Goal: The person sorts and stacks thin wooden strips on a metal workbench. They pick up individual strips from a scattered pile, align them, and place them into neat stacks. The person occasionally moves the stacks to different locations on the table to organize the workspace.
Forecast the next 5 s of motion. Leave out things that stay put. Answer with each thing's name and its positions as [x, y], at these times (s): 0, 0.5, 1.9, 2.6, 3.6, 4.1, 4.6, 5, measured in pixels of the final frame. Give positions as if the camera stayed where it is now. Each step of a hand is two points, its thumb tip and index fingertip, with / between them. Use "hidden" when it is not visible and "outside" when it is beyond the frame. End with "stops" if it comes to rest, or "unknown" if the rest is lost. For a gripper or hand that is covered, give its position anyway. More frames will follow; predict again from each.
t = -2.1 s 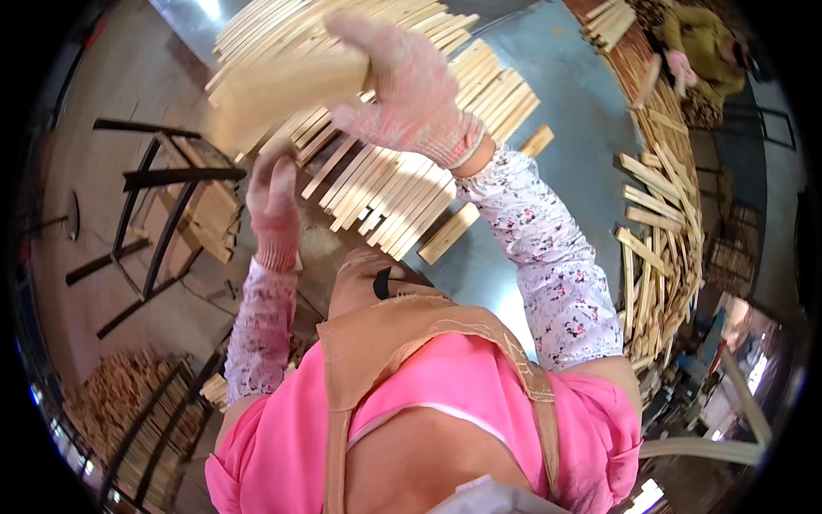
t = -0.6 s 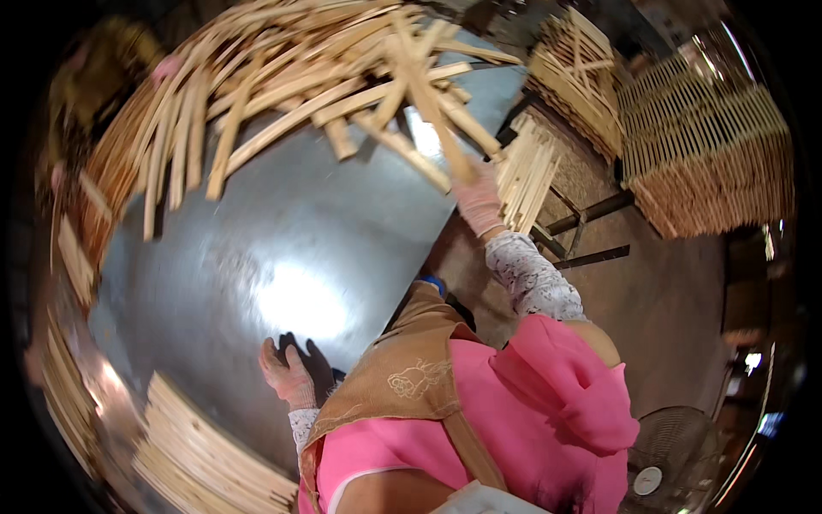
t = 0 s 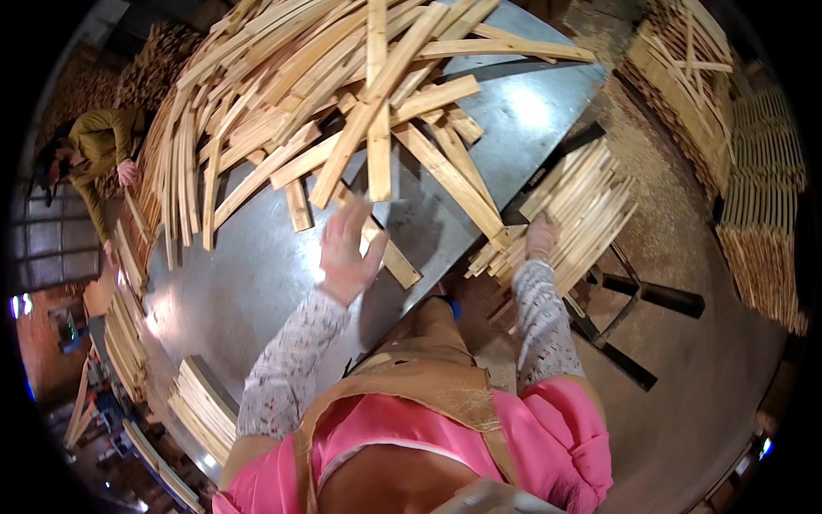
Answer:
thin curved wooden strip: [378, 103] [366, 101] [230, 337] [218, 398] [223, 407] [223, 407] hidden hidden
long wooden strip: hidden hidden [286, 274] [251, 175] [252, 301] [248, 340] [238, 411] hidden
curved wooden strip: hidden hidden [202, 241] [202, 241] [236, 258] [206, 307] [229, 394] [235, 398]
left hand: [383, 237]/[365, 205] [359, 184]/[344, 156] [281, 368]/[267, 366] [263, 429]/[247, 427] [269, 309]/[279, 309] [275, 360]/[261, 352] [257, 386]/[257, 386] [268, 423]/[249, 426]
right hand: [539, 212]/[539, 214] [516, 96]/[525, 72] [231, 257]/[242, 248] [275, 216]/[262, 194] [291, 174]/[283, 160] [255, 276]/[241, 261] [275, 377]/[281, 377] [296, 311]/[289, 290]

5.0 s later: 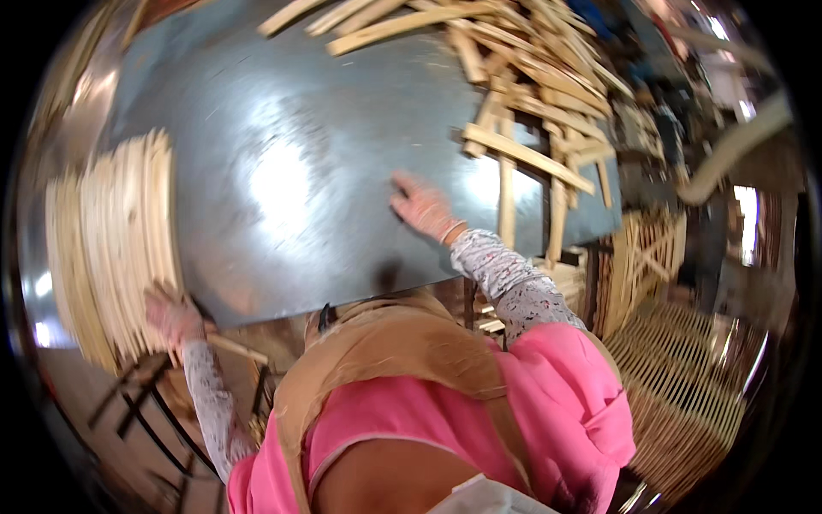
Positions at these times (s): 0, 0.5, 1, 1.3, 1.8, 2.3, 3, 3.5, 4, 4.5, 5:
long pale wooden strip: hidden [461, 175] [483, 139] [513, 143] [290, 151] [167, 213] hidden hidden hidden hidden hidden
thin wooden strip: hidden hidden [587, 163] [502, 145] [292, 153] [184, 211] hidden hidden hidden hidden hidden
long curved wooden strip: hidden [552, 122] [552, 122] [552, 122] [530, 122] [414, 145] [434, 145] [395, 129] [320, 188] [375, 171] [404, 163]
straight wooden strip: hidden hidden hidden [581, 149] [581, 149] [581, 149] [576, 142] [466, 122] [492, 179] [546, 199] [543, 287]
left hand: [182, 293]/[152, 283] [446, 189]/[434, 178] [471, 160]/[450, 144] [489, 176]/[475, 151] [283, 223]/[258, 207] [252, 202]/[230, 165] [398, 203]/[390, 200] [395, 170]/[391, 174] [328, 231]/[325, 230] [356, 217]/[351, 214] [388, 194]/[381, 196]
right hand: [398, 201]/[400, 178] [493, 157]/[499, 145] [581, 167]/[582, 167] [495, 198]/[496, 185] [495, 124]/[488, 126] [446, 218]/[439, 207] [534, 158]/[541, 154] [523, 189]/[516, 172] [492, 194]/[490, 182] [512, 249]/[526, 245] [539, 288]/[534, 288]

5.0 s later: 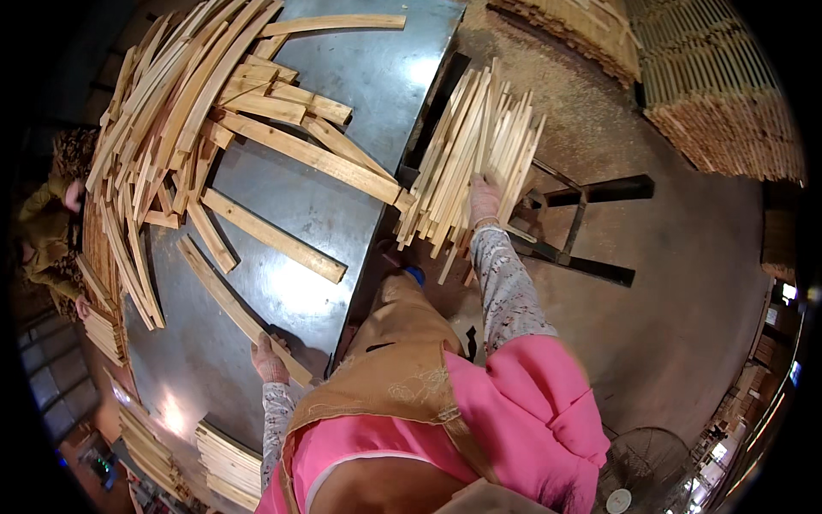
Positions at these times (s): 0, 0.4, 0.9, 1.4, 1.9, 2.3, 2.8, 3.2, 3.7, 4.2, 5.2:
long curved wooden strip: [239, 312] [245, 304] [242, 299] [256, 188] [257, 394] [240, 405] [233, 441] [242, 448] hidden hidden hidden
knotty wooden strip: [274, 236] [274, 236] [274, 236] [242, 200] [258, 389] [242, 406] [236, 443] [246, 454] hidden hidden hidden
pair of wooden strips: [315, 157] [315, 157] [315, 157] [292, 139] [296, 286] [238, 399] [224, 430] [221, 441] [248, 475] hidden hidden
narrow wooden strip: hidden hidden hidden hidden hidden [204, 245] [204, 245] [204, 245] [204, 245] [201, 246] [217, 329]
left hand: [261, 334]/[264, 335] [267, 323]/[268, 324] [271, 318]/[266, 317] [307, 265]/[273, 247] [315, 440]/[297, 419] [277, 415]/[269, 407] [286, 455]/[274, 455] [276, 451]/[265, 453] [258, 476]/[256, 475] [256, 482]/[252, 489] [252, 370]/[254, 365]
right hand: [474, 172]/[479, 169] [432, 151]/[468, 148] [442, 127]/[459, 116] [350, 177]/[350, 139] [388, 334]/[379, 289] [282, 411]/[269, 382] [273, 437]/[264, 413] [249, 446]/[258, 446] [235, 454]/[225, 452] [226, 287]/[226, 249] [207, 309]/[214, 298]

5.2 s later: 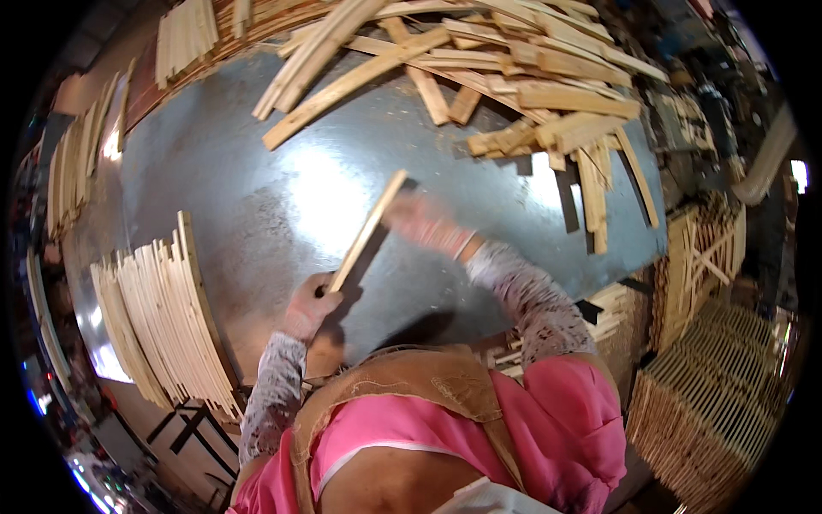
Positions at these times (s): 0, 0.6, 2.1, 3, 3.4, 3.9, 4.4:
narrow wooden strip: [365, 235] [215, 322] hidden hidden hidden hidden hidden
light wooden strip: [417, 71] [426, 107] [229, 246] [202, 229] stops
tan wooden strip: hidden hidden [408, 246] [235, 310] stops
wide wooden strip: [353, 85] [353, 85] [353, 85] [327, 170] [376, 187] [373, 168] [389, 199]
tan curved wooden strip: hidden hidden [315, 143] [315, 143] [333, 115] [383, 151] [392, 171]
yellowish curved wooden strip: hidden hidden hidden [343, 59] [343, 59] [343, 59] [321, 172]
left hand: [339, 295]/[333, 285] [276, 287]/[263, 275] [242, 302]/[227, 287] [248, 344]/[225, 336] [290, 163]/[277, 142] [349, 250]/[345, 221] [300, 244]/[301, 230]
right hand: [387, 214]/[388, 207] [420, 123]/[432, 111] [421, 318]/[418, 318] [324, 148]/[369, 123] [375, 183]/[386, 170] [376, 163]/[385, 156] [388, 207]/[396, 199]

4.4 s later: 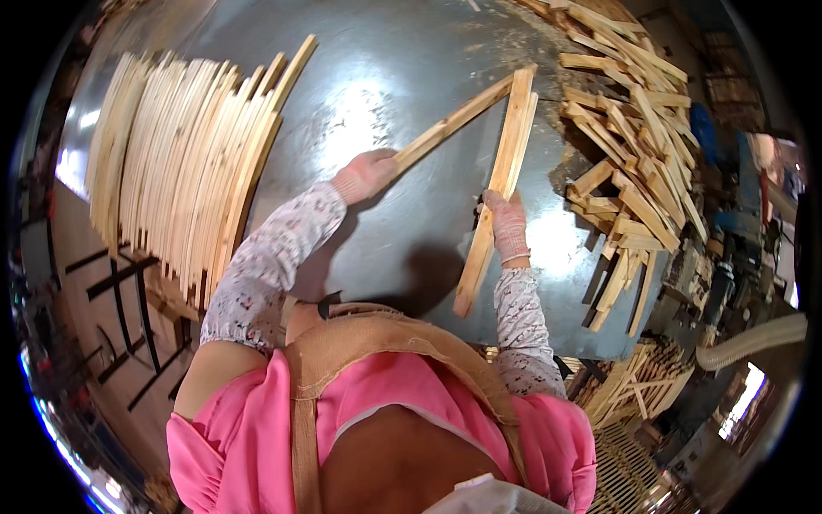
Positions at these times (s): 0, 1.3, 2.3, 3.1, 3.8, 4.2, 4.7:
yellowish curved wooden strip: [452, 122] [133, 152] [127, 171] stops
row of aligned wooden strips: [199, 167] [199, 167] [264, 194] [266, 166] [219, 113] [252, 197] [212, 173]
left hand: [391, 167]/[392, 155] [129, 192]/[126, 184] [209, 263]/[210, 259] [194, 152]/[190, 134] [103, 145]/[125, 114] [197, 230]/[196, 208] [189, 207]/[177, 189]
right hand: [486, 193]/[491, 191] [267, 178]/[292, 156] [311, 158]/[334, 147] [313, 103]/[348, 59] [356, 104]/[360, 62] [329, 259]/[337, 233] [258, 213]/[268, 204]

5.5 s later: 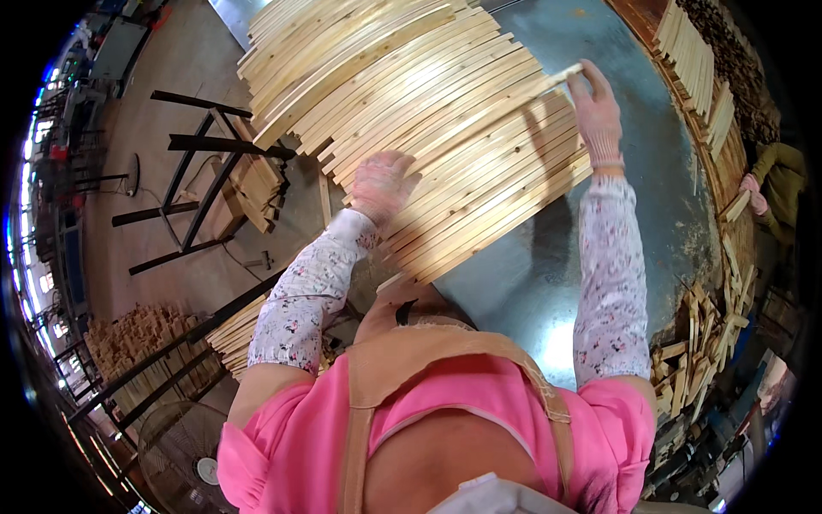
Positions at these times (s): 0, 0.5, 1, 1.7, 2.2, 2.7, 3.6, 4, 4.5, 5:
row of aligned wooden strips: [469, 161] [458, 141] [497, 130] stops
slender wooden strip: [473, 122] [367, 41] hidden hidden hidden hidden hidden hidden hidden hidden
loose bunch of wooden strips: hidden hidden [684, 384] [684, 365] [674, 352] [650, 319] [616, 280] stops
smooth wooden strip: hidden hidden hidden hidden hidden hidden [623, 340] [546, 224] [555, 223] hidden
orange-tinted wooden strip: hidden hidden hidden hidden hidden hidden [575, 282] [579, 274] [556, 320] [515, 201]
left hand: [420, 179]/[409, 156] [321, 98]/[314, 79] [523, 189]/[521, 154] [722, 361]/[735, 337] [689, 368]/[698, 337] [601, 385]/[608, 354] [545, 328]/[550, 306] [493, 266]/[491, 244] [521, 296]/[544, 255] [466, 281]/[469, 268]
right hand: [570, 81]/[583, 71] [482, 213]/[499, 213] [588, 344]/[600, 336] [655, 397]/[656, 393] [668, 381]/[662, 379] [647, 358]/[671, 347] [593, 362]/[607, 354] [581, 343]/[600, 335] [576, 369]/[599, 354] [617, 263]/[633, 260]

